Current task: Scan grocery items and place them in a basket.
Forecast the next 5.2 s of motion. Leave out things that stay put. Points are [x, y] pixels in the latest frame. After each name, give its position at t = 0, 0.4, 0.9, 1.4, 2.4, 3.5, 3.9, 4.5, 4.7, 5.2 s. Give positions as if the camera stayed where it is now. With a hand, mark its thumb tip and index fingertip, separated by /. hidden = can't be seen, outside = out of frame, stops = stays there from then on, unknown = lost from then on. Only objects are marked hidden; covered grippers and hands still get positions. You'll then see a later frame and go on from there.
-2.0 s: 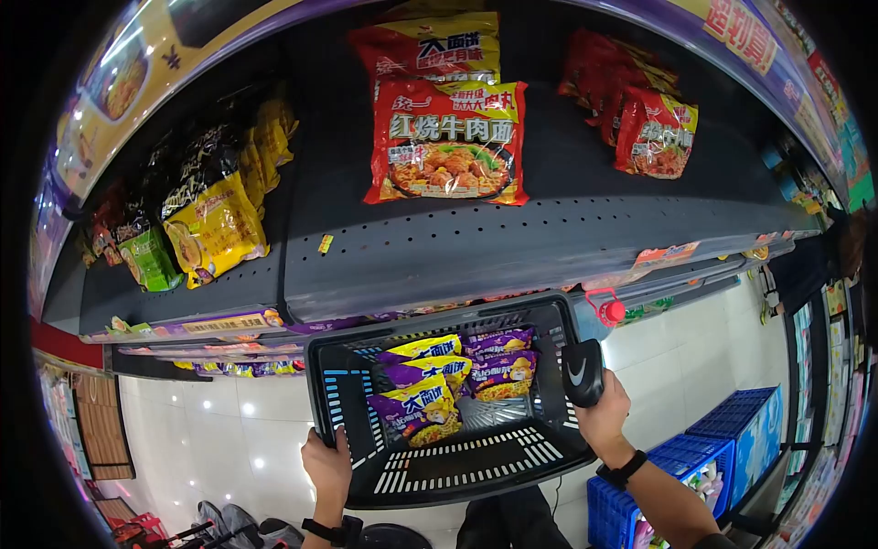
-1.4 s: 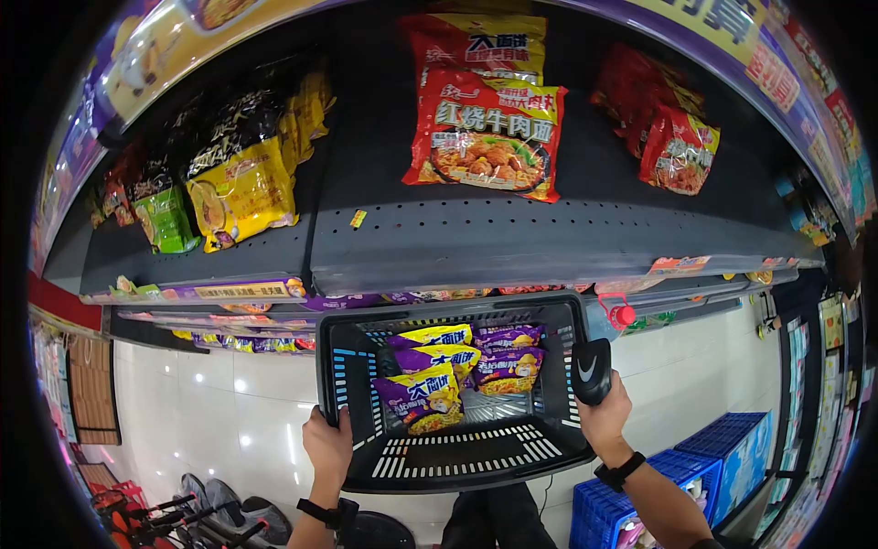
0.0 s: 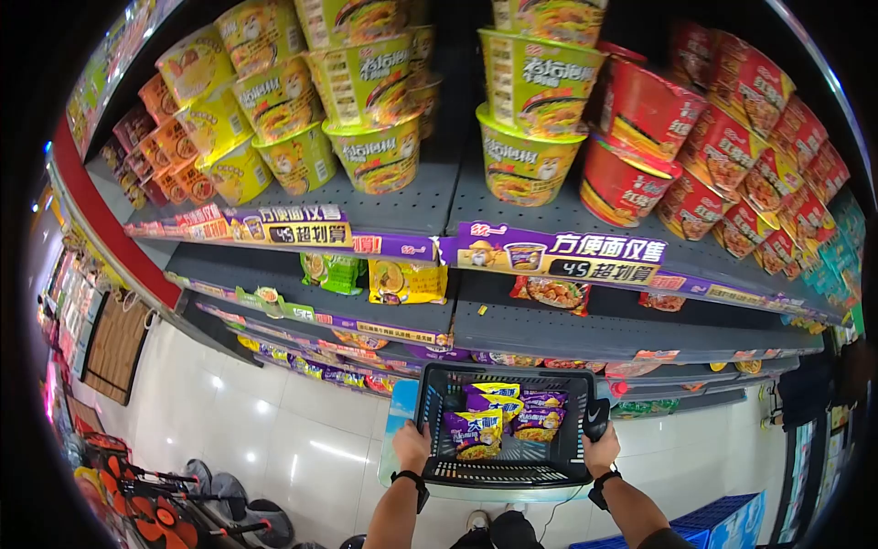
black plastic shopping basket: [505, 425] [501, 425] [494, 423] [491, 417] [489, 410] [458, 377] stops
black handheld barcode scanner: [597, 419] [598, 417] [602, 414] [608, 412] [612, 411] outside outside outside outside [792, 506]
large purple and yellow noodle packet: [475, 432] [475, 432] [475, 432] [480, 423] [462, 427] outside [419, 541] [609, 501] [674, 487] [737, 487]
left hand: [426, 420]/[413, 427] [428, 419]/[413, 424] [441, 416]/[423, 408] [493, 427]/[476, 395] [491, 443]/[476, 435] outside outside outside/[696, 498] [738, 526]/[761, 462] [799, 478]/[797, 475]
right hand: [584, 434]/[603, 421] [585, 433]/[608, 416] [592, 429]/[611, 416] [600, 427]/[617, 415] [600, 428]/[620, 414] outside outside outside outside [779, 525]/[788, 502]

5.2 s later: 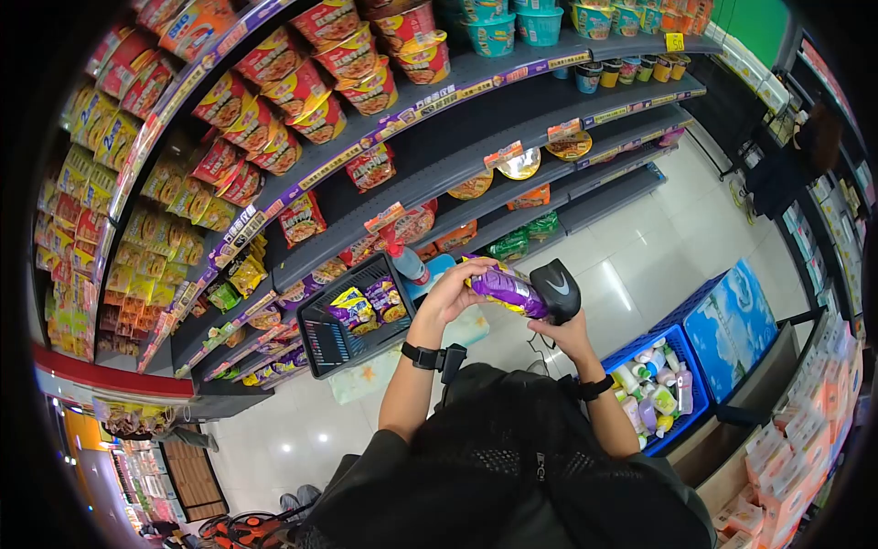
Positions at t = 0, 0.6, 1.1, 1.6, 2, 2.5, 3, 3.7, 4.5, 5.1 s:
black handheld barcode scanner: [556, 291] [613, 229] [620, 162] [668, 211] [667, 207] [642, 160] [634, 174] [647, 176] [638, 149] [613, 193]
large purple and yellow noodle packet: [505, 290] [556, 226] [560, 111] [524, 67] [514, 82] [518, 102] [479, 97] [482, 82] hidden hidden
left hand: [481, 263]/[494, 259] [531, 227]/[516, 183] [550, 104]/[548, 99] [522, 61]/[510, 50] [508, 78]/[499, 71] [502, 102]/[504, 88] [472, 89]/[464, 84] [475, 66]/[467, 58] [518, 182]/[511, 177] [553, 320]/[532, 325]
right hand: [529, 320]/[541, 288] [591, 236]/[597, 225] [610, 164]/[609, 164] [657, 207]/[657, 208] [656, 202]/[655, 206] [632, 162]/[630, 162] [628, 178]/[625, 178] [638, 178]/[637, 178] [632, 156]/[630, 155] [618, 208]/[613, 207]

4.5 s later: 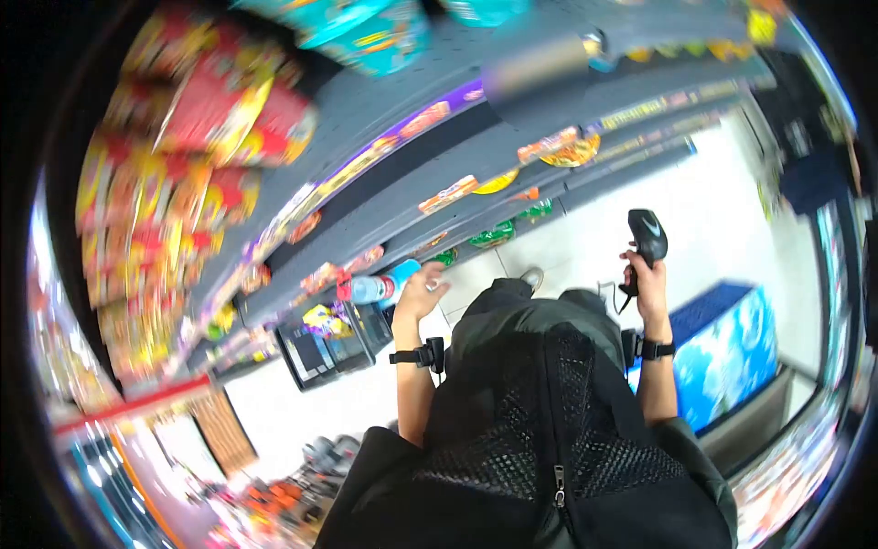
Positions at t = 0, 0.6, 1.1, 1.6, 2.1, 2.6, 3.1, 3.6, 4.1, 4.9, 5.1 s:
black handheld barcode scanner: [646, 237] [578, 313] [512, 338] [543, 414] [510, 448] [492, 433] [401, 379] [317, 452] [336, 403] [416, 385] [458, 360]
large purple and yellow noodle packet: [332, 349] [332, 349] [332, 349] [332, 349] [320, 345] [332, 369] [287, 435] [287, 453] [305, 421] [366, 374] [375, 319]
left hand: [447, 278]/[440, 263] [471, 439]/[455, 432] [418, 439]/[408, 432] [328, 370]/[318, 359] [325, 349]/[318, 337] [329, 364]/[329, 360] [294, 442]/[287, 437] [291, 458]/[285, 453] [282, 425]/[274, 419] [356, 377]/[350, 362] [354, 312]/[345, 290]
right hand: [630, 253]/[629, 243] [576, 339]/[573, 329] [517, 357]/[518, 349] [534, 419]/[541, 424] [502, 452]/[511, 455] [486, 439]/[492, 442] [408, 395]/[413, 386] [324, 458]/[318, 447] [338, 422]/[333, 406] [396, 401]/[403, 384] [440, 377]/[446, 359]

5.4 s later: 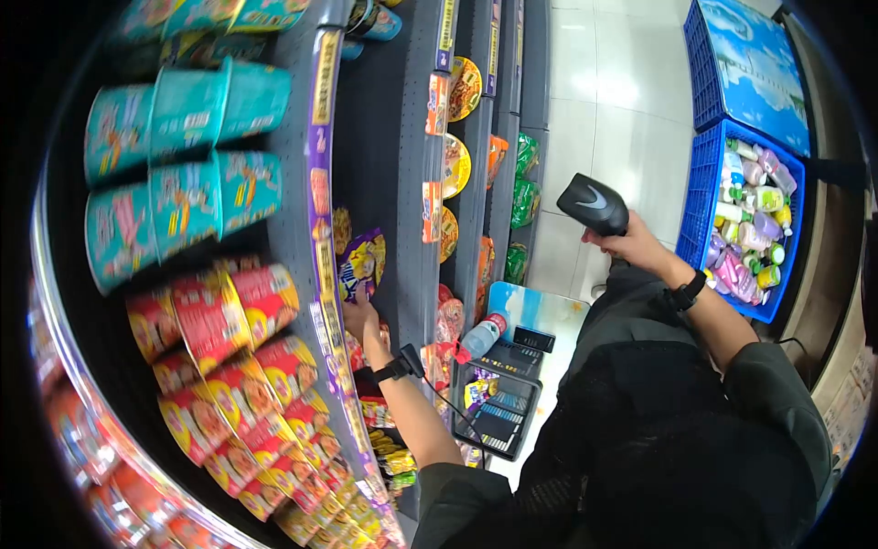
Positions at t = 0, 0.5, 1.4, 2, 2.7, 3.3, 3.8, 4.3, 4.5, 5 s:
black handheld barcode scanner: [594, 206] [582, 153] [509, 306] [533, 409] [560, 392] [548, 405] [497, 455] [483, 487] [493, 508] [518, 510]
large purple and yellow noodle packet: [362, 264] [350, 225] hidden hidden hidden hidden hidden hidden hidden hidden
large purple and yellow noodle packet: [479, 394] [479, 394] [479, 394] [479, 394] [497, 397] [494, 419] [505, 458] [488, 473] [492, 478] [518, 491]
left hand: [360, 279]/[328, 283] [343, 240]/[312, 242] [545, 411]/[534, 405] [512, 427]/[499, 429] [496, 409]/[482, 411] [486, 435]/[485, 440] [493, 489]/[491, 489] [487, 508]/[460, 506] [483, 509]/[464, 506] [501, 514]/[491, 512]
right hand: [595, 239]/[588, 231] [586, 179]/[582, 174] [519, 329]/[522, 325] [541, 420]/[544, 416] [566, 404]/[569, 402] [555, 418]/[560, 413] [507, 463]/[508, 458] [493, 498]/[483, 484] [499, 511]/[477, 503] [526, 518]/[519, 508]

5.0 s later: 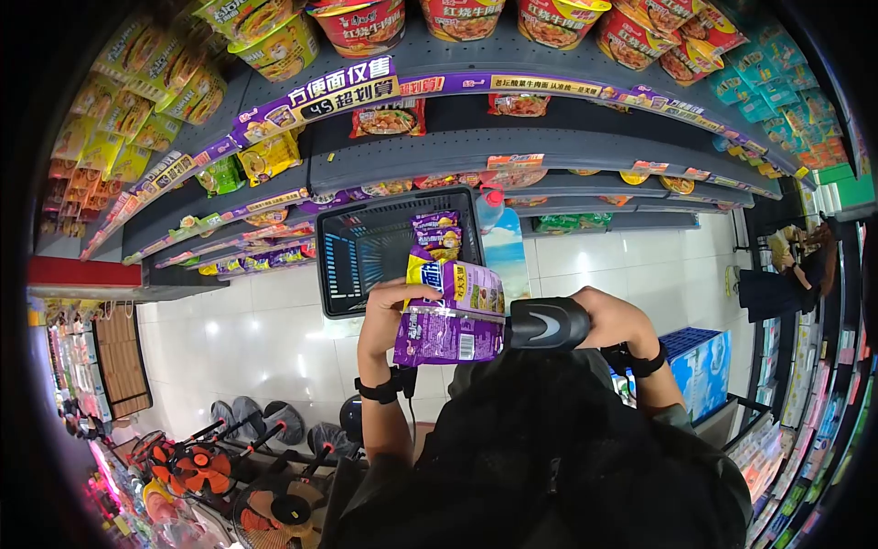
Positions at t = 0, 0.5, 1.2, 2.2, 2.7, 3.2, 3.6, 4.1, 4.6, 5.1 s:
black handheld barcode scanner: [547, 324] [527, 351] [620, 324] [750, 312] [761, 286] [763, 247] [761, 253] [745, 288] [711, 293] [626, 305]
large purple and yellow noodle packet: [450, 312] [445, 318] [542, 283] [641, 87] [634, 81] [630, 85] [646, 84] [629, 99] stops
left hand: [438, 310]/[439, 290] [433, 327]/[435, 301] [561, 290]/[575, 263] [693, 104]/[682, 87] [689, 83]/[673, 60] [681, 109]/[675, 106] [696, 117]/[688, 111] [694, 242]/[683, 226] [626, 369]/[600, 362] [518, 358]/[497, 350]
right hand: [566, 345]/[555, 322] [551, 367]/[536, 349] [641, 340]/[630, 322] [751, 328]/[748, 318] [760, 298]/[757, 291] [762, 256]/[760, 253] [761, 263]/[759, 258] [746, 302]/[743, 293] [717, 311]/[712, 300] [636, 323]/[632, 311]

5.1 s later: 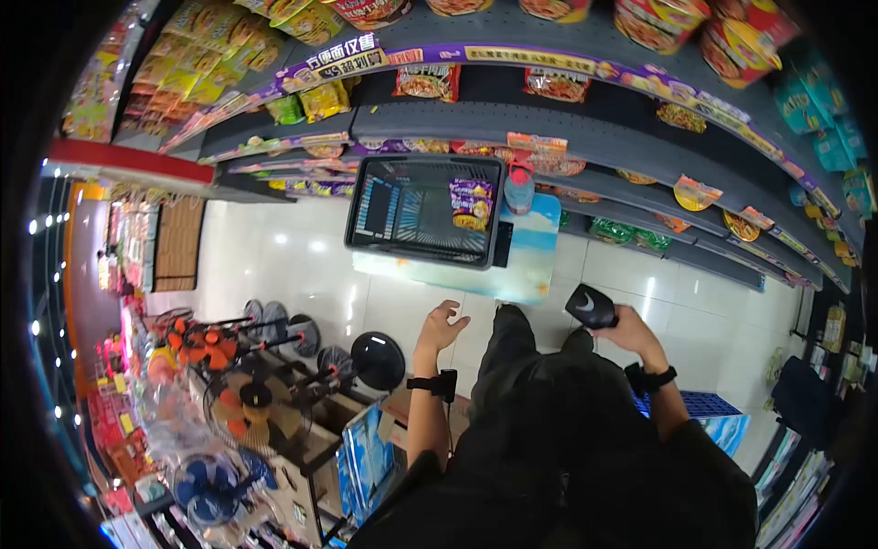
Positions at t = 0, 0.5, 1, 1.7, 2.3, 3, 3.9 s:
black handheld barcode scanner: [591, 306] [588, 317] [590, 348] [577, 297] [453, 262] [630, 271] [770, 369]
small purple noodle packet: [471, 213] [469, 194] [471, 211] [434, 195] [391, 257] [544, 216] [813, 192]
left hand: [469, 316]/[456, 302] [470, 199]/[466, 188] [473, 197]/[472, 192] [417, 197]/[431, 188] [367, 263]/[377, 254] [518, 213]/[547, 195] [813, 186]/[820, 175]
right hand: [595, 330]/[598, 316] [577, 333]/[588, 326] [576, 360]/[585, 357] [566, 317]/[577, 307] [464, 287]/[469, 270] [622, 297]/[627, 284] [763, 382]/[763, 375]

